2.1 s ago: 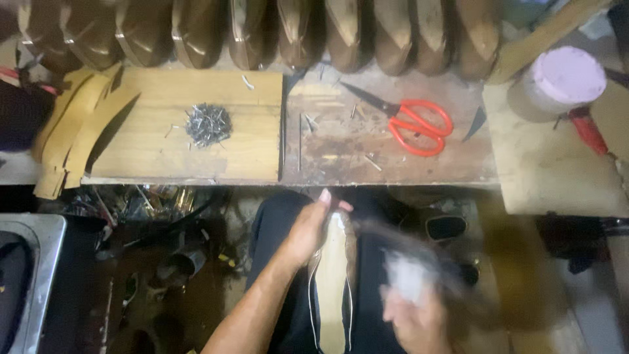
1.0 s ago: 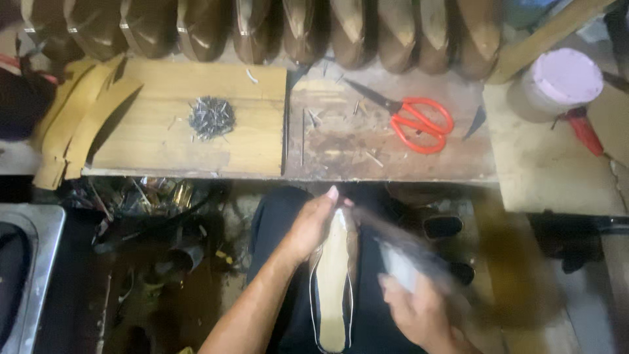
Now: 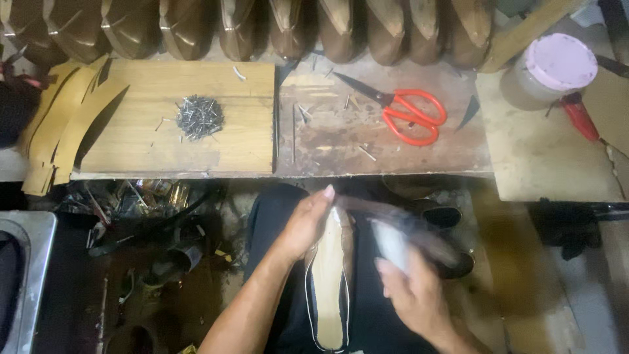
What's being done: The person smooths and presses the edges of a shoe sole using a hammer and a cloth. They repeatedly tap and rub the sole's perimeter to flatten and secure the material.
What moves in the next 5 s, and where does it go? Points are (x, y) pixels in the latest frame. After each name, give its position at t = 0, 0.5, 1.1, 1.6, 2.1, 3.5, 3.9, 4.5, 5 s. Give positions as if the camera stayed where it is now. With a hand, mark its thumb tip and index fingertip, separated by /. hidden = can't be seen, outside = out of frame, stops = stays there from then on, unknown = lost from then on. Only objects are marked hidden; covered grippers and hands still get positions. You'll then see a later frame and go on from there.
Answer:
hammer with white-wrapped handle: (394, 251) (396, 268) (372, 277) (452, 217) (504, 172) stops
right hand: (388, 265)/(389, 255) (393, 295)/(392, 273) (363, 287)/(364, 266) (437, 240)/(447, 227) (461, 205)/(467, 194) (368, 270)/(367, 257) stops

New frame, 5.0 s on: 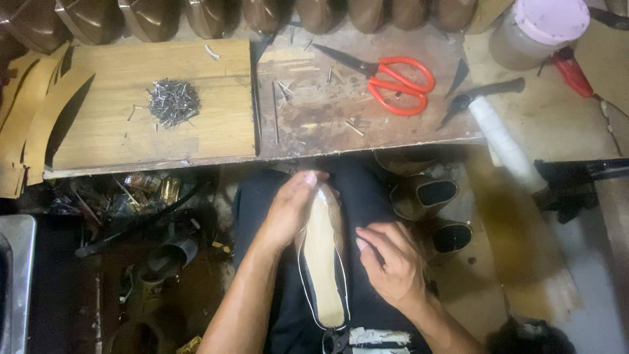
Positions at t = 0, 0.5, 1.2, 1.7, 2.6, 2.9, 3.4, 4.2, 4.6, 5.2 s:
brown leather shoe on a last: (322, 253) (322, 252) (321, 253) (320, 252) (319, 252) (319, 252) (321, 252) (316, 251) (316, 252) (296, 246)
metal pincers with white-wrapped handles: (361, 341) (361, 341) (361, 341) (361, 341) (361, 341) (361, 341) (361, 341) (361, 341) (361, 341) (378, 330)
left hand: (312, 180)/(326, 179) (313, 179)/(327, 177) (313, 180)/(326, 179) (313, 180)/(327, 177) (312, 181)/(325, 178) (312, 181)/(325, 178) (313, 181)/(326, 178) (285, 175)/(321, 176) (304, 189)/(318, 176) (264, 200)/(257, 174)
right hand: (362, 243)/(361, 229) (363, 241)/(362, 228) (362, 242)/(361, 229) (362, 242)/(360, 229) (360, 241)/(360, 229) (361, 242)/(360, 228) (361, 242)/(360, 228) (358, 242)/(356, 230) (350, 316)/(349, 291) (389, 333)/(383, 309)

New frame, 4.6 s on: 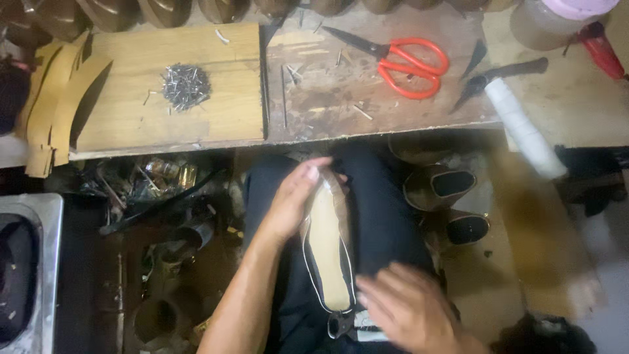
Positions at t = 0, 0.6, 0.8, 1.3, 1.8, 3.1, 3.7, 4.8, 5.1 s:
brown leather shoe on a last: (327, 237) (306, 229) (277, 219) (390, 290) (357, 304) (360, 299) (362, 294) stops
metal pincers with white-wrapped handles: (360, 325) (390, 318) (417, 331) outside stops
left hand: (315, 172)/(330, 161) (274, 181)/(268, 156) (184, 191)/(179, 156) (300, 344)/(315, 263) (336, 336)/(340, 246) (365, 283)/(356, 207) (374, 277)/(363, 201) (378, 314)/(344, 207) (370, 316)/(337, 206)
right hand: (362, 303)/(361, 279) (403, 323)/(398, 299) (427, 320)/(417, 302) (406, 289)/(411, 213) (373, 290)/(356, 234) (396, 256)/(377, 231) (409, 256)/(392, 229) (380, 297)/(362, 210) (374, 302)/(355, 218)

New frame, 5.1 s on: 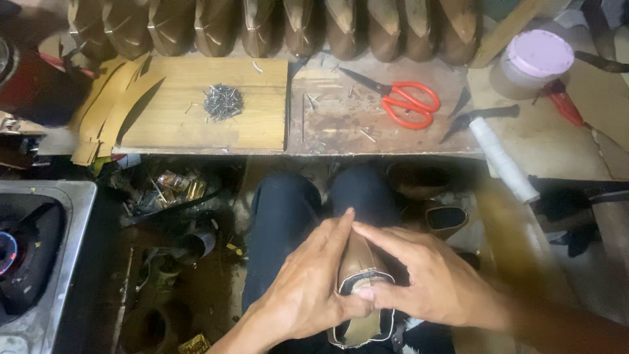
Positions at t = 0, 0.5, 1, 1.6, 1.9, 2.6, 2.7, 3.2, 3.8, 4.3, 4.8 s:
brown leather shoe on a last: (362, 287) (359, 286) (342, 282) (341, 284) (338, 289) (349, 295) (349, 294) (338, 285) (332, 277) (320, 271) (342, 280)
metal pincers with white-wrapped handles: (409, 332) (409, 332) (409, 332) outside (429, 310) (395, 291) (390, 290) (362, 278) (297, 151) (240, 117) (390, 269)
left hand: (368, 307)/(345, 212) (363, 286)/(349, 220) (351, 261)/(323, 204) (341, 250)/(320, 204) (337, 261)/(311, 205) (355, 277)/(333, 215) (352, 276)/(332, 214) (336, 252)/(312, 202) (322, 243)/(307, 200) (308, 243)/(294, 197) (340, 258)/(321, 204)
right hand: (373, 294)/(360, 222) (364, 273)/(359, 229) (379, 282)/(376, 241) outside/(413, 339) (430, 327)/(429, 295) (397, 299)/(379, 269) (387, 292)/(372, 274) (366, 284)/(359, 260) (320, 158)/(322, 148) (287, 130)/(273, 97) (392, 290)/(382, 281)

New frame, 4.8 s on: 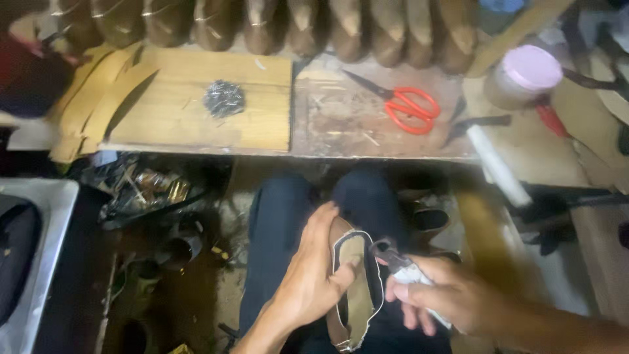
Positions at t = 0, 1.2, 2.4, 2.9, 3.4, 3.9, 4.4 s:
brown leather shoe on a last: (353, 283) (367, 302) (354, 292) (354, 293) (351, 288) (332, 279) (359, 297)
metal pincers with white-wrapped handles: (406, 272) (416, 309) (387, 278) (397, 281) (391, 267) (424, 292) outside
left hand: (350, 261)/(330, 208) (397, 337)/(354, 229) (370, 305)/(337, 220) (353, 288)/(338, 221) (351, 285)/(339, 218) (308, 247)/(305, 204) (329, 242)/(346, 227)
right hand: (400, 291)/(387, 282) (415, 323)/(394, 309) (374, 280)/(374, 284) (399, 292)/(383, 289) (381, 279)/(386, 288) (423, 314)/(415, 301) (383, 297)/(383, 266)

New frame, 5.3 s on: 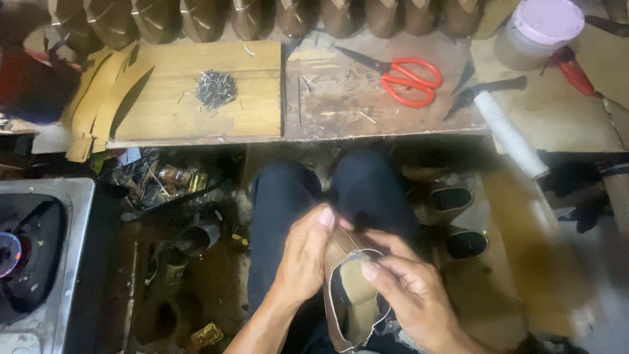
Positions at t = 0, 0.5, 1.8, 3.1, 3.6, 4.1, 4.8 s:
brown leather shoe on a last: (354, 287) (350, 288) (362, 275) (337, 265) (346, 276) (361, 278) (343, 270)
metal pincers with white-wrapped handles: (403, 338) hidden hidden (414, 341) (415, 280) (422, 302) (409, 289)
left hand: (324, 214)/(345, 230) (321, 210)/(344, 224) (367, 312)/(338, 215) (335, 260)/(302, 199) (347, 278)/(318, 211) (365, 297)/(337, 227) (339, 260)/(307, 204)
right hand: (368, 273)/(361, 278) (356, 262)/(381, 250) (376, 297)/(373, 219) (418, 353)/(403, 314) (428, 312)/(414, 298) (428, 324)/(414, 324) (420, 300)/(400, 261)

